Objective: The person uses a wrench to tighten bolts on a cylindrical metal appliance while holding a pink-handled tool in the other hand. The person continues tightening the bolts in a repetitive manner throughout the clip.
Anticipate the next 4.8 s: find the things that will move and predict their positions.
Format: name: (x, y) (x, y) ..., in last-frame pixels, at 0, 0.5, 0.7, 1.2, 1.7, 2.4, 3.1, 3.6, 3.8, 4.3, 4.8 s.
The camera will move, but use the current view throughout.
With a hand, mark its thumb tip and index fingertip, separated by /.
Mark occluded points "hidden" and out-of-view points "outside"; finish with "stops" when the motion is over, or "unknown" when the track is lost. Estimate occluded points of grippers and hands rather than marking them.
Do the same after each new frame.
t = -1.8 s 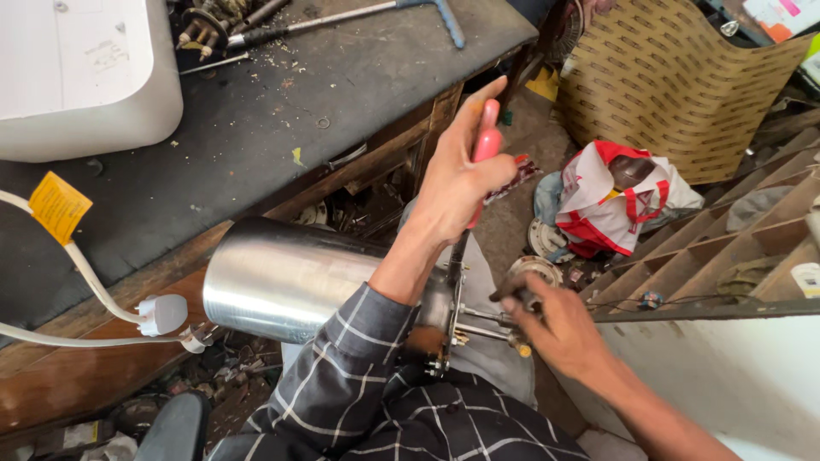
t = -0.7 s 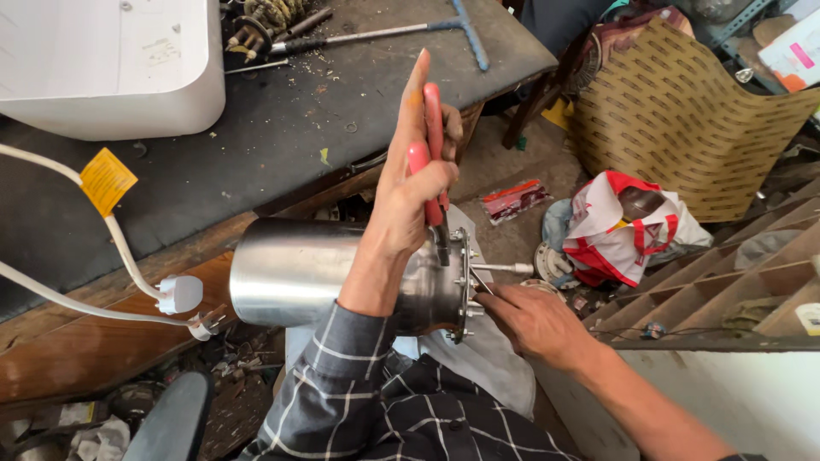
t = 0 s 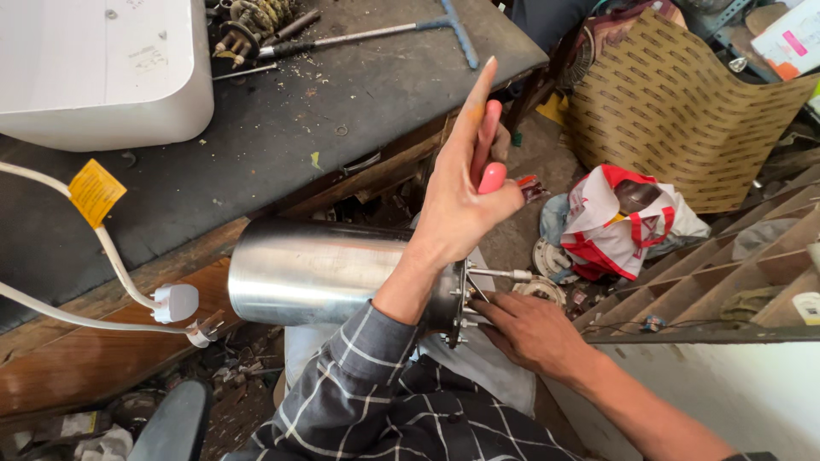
pink-handled pliers: (484, 177) (490, 178) (490, 178) (488, 177) (494, 185) (495, 192) (474, 199) (437, 190) (433, 169) (482, 166) (492, 169)
steel open-ended wrench: (480, 293) (498, 294) (494, 292) (478, 287) (481, 312) (498, 306) (514, 290) (520, 262) (505, 268) (503, 283) (514, 282)
left hand: (505, 194)/(488, 74) (508, 196)/(499, 73) (506, 196)/(498, 76) (508, 195)/(491, 80) (515, 200)/(516, 92) (513, 207)/(509, 97) (495, 220)/(487, 93) (464, 213)/(439, 79) (462, 182)/(431, 53) (499, 190)/(491, 76) (511, 192)/(521, 81)
right hand: (486, 333)/(475, 303) (500, 325)/(503, 310) (486, 313)/(491, 302) (473, 337)/(480, 304) (480, 321)/(477, 292) (482, 316)/(488, 295) (496, 295)/(502, 274) (515, 279)/(517, 263) (515, 301)/(501, 267) (515, 316)/(499, 286) (509, 301)/(510, 285)

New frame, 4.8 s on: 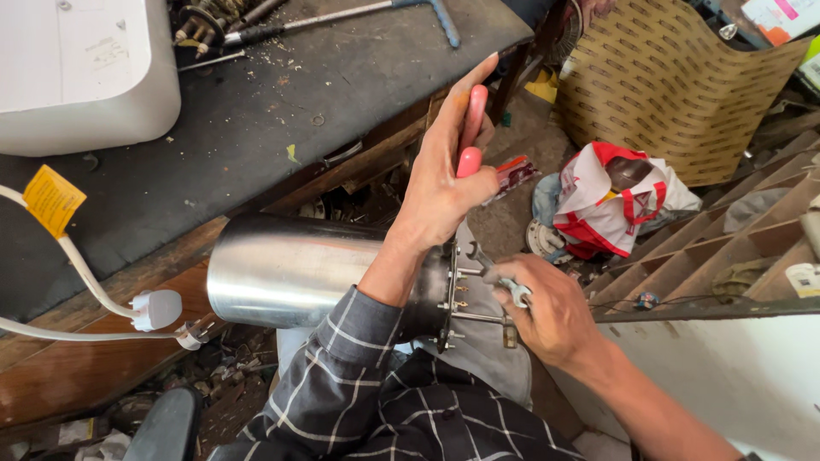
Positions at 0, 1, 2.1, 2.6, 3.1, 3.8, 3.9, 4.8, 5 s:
pink-handled pliers: (469, 161) (469, 165) (475, 173) (463, 187) (386, 170) (440, 169) (442, 172) (464, 174) (465, 175)
steel open-ended wrench: (500, 275) (480, 281) (484, 246) (483, 250) (486, 250) (484, 265) (484, 266) (485, 304) (473, 309)
left hand: (490, 184)/(495, 65) (490, 188)/(493, 72) (493, 190)/(505, 87) (477, 204)/(488, 69) (408, 188)/(361, 34) (464, 202)/(446, 44) (468, 205)/(453, 44) (489, 193)/(484, 65) (491, 194)/(486, 65)
right hand: (496, 295)/(497, 278) (477, 296)/(473, 272) (474, 259)/(476, 245) (463, 257)/(472, 258) (486, 263)/(484, 257) (493, 283)/(487, 274) (494, 283)/(487, 274) (476, 322)/(479, 305) (462, 328)/(470, 308)

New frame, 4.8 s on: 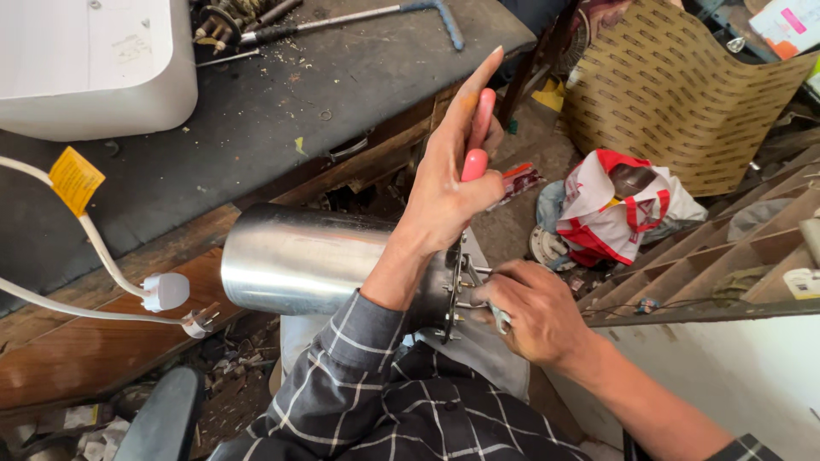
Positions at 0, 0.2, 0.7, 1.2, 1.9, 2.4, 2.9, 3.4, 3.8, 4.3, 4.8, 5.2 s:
pink-handled pliers: (473, 165) (473, 166) (489, 177) (499, 185) (441, 161) (484, 165) (481, 167) (490, 168) (492, 167) (494, 168) (506, 175) (523, 179)
steel open-ended wrench: (488, 297) (476, 301) (469, 308) (473, 312) (496, 296) (491, 306) (497, 291) (511, 287) (480, 317) (471, 307) (480, 299) (511, 297)
left hand: (496, 184)/(495, 61) (498, 185)/(498, 60) (499, 195)/(514, 87) (521, 203)/(535, 74) (473, 184)/(456, 30) (502, 187)/(508, 61) (506, 176)/(513, 73) (511, 180)/(525, 77) (514, 179)/(526, 79) (520, 185)/(520, 92) (524, 198)/(537, 99) (542, 201)/(550, 104)
right hand: (479, 316)/(483, 298) (465, 320)/(474, 300) (474, 322)/(466, 293) (477, 324)/(478, 301) (496, 300)/(483, 278) (497, 310)/(478, 286) (505, 303)/(491, 285) (505, 293)/(508, 278) (473, 331)/(479, 312) (468, 329)/(468, 296) (462, 312)/(474, 290) (497, 300)/(500, 286)

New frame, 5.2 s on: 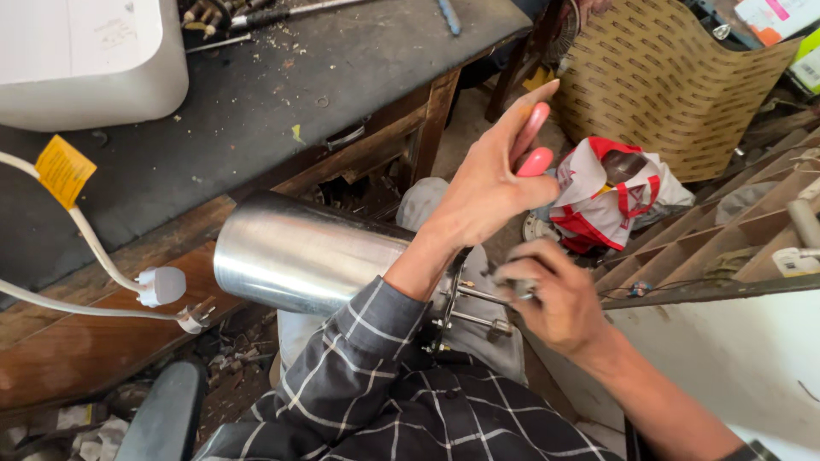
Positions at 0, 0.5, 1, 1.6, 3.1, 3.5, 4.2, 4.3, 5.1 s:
pink-handled pliers: (525, 165) (517, 154) (517, 151) (519, 162) (438, 135) (477, 153) (491, 161) stops
steel open-ended wrench: (512, 284) (479, 305) (468, 305) (471, 306) (474, 226) (481, 232) (496, 260) (487, 258) (482, 255)
cylindrical steel tank with bolted flange: (337, 264) (337, 264) (340, 263) (340, 264) (342, 250) (342, 249) (359, 244) stops
left hand: (545, 187)/(552, 89) (540, 170)/(548, 81) (539, 167)/(546, 83) (543, 182)/(547, 81) (470, 160)/(435, 14) (493, 173)/(495, 35) (505, 174)/(517, 41) stops
right hand: (498, 288)/(502, 273) (485, 336)/(476, 317) (477, 336)/(462, 317) (478, 342)/(468, 318) (476, 268)/(483, 251) (478, 269)/(484, 251) (491, 291)/(499, 276) (484, 292)/(489, 278) (479, 299)/(483, 279)

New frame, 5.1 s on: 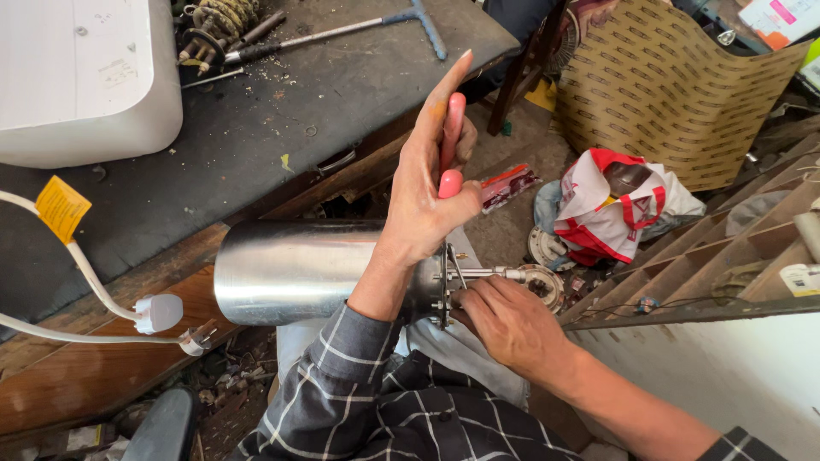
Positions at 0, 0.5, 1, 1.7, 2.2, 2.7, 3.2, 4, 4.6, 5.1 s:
pink-handled pliers: (448, 179) (445, 175) (454, 180) (430, 192) (397, 169) (432, 164) (445, 157) (461, 155) (458, 157) (462, 170)
steel open-ended wrench: (460, 274) (456, 273) (457, 280) (497, 264) (475, 269) (467, 284) (481, 300) (456, 312) (452, 312) (452, 329)
left hand: (470, 194)/(465, 66) (470, 194)/(453, 60) (470, 192)/(459, 76) (453, 201)/(440, 74) (411, 192)/(382, 58) (452, 168)/(441, 70) (470, 149)/(459, 81) (487, 150)/(471, 86) (484, 149)/(466, 84) (490, 170)/(476, 92)
right hand: (459, 318)/(461, 298) (456, 320)/(461, 296) (468, 332)/(458, 304) (498, 307)/(499, 285) (481, 303)/(477, 282) (475, 322)/(472, 300) (485, 345)/(484, 323) (469, 365)/(456, 343) (460, 365)/(458, 345) (446, 370)/(448, 326)

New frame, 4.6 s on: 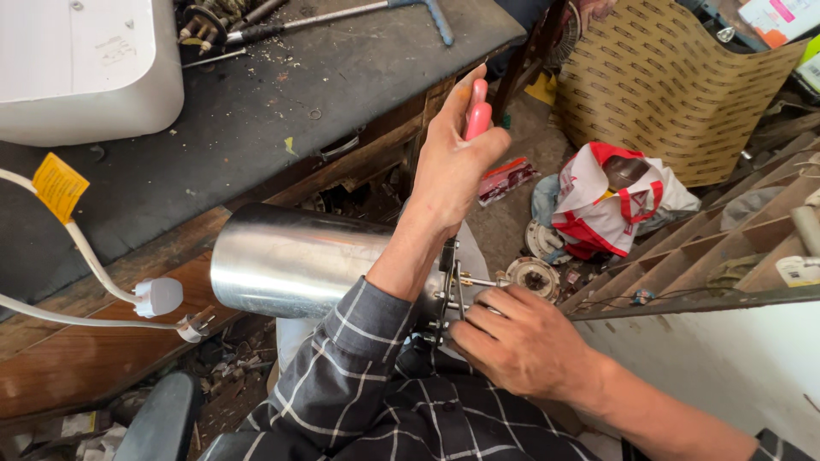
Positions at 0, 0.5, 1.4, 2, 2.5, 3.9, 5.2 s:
pink-handled pliers: (471, 143) (476, 156) (482, 158) (478, 149) (487, 153) (483, 145) (511, 144)
steel open-ended wrench: (460, 301) (460, 318) (488, 282) (462, 314) (458, 322) (491, 316) (478, 304)
left hand: (500, 135)/(482, 67) (506, 157)/(493, 75) (509, 164)/(491, 75) (506, 153)/(485, 77) (513, 160)/(495, 77) (507, 151)/(492, 59) (537, 157)/(541, 79)
right hand: (466, 355)/(465, 335) (453, 359)/(457, 316) (478, 292)/(485, 275) (466, 346)/(458, 324) (456, 340)/(453, 314) (489, 337)/(475, 309) (483, 311)/(475, 300)

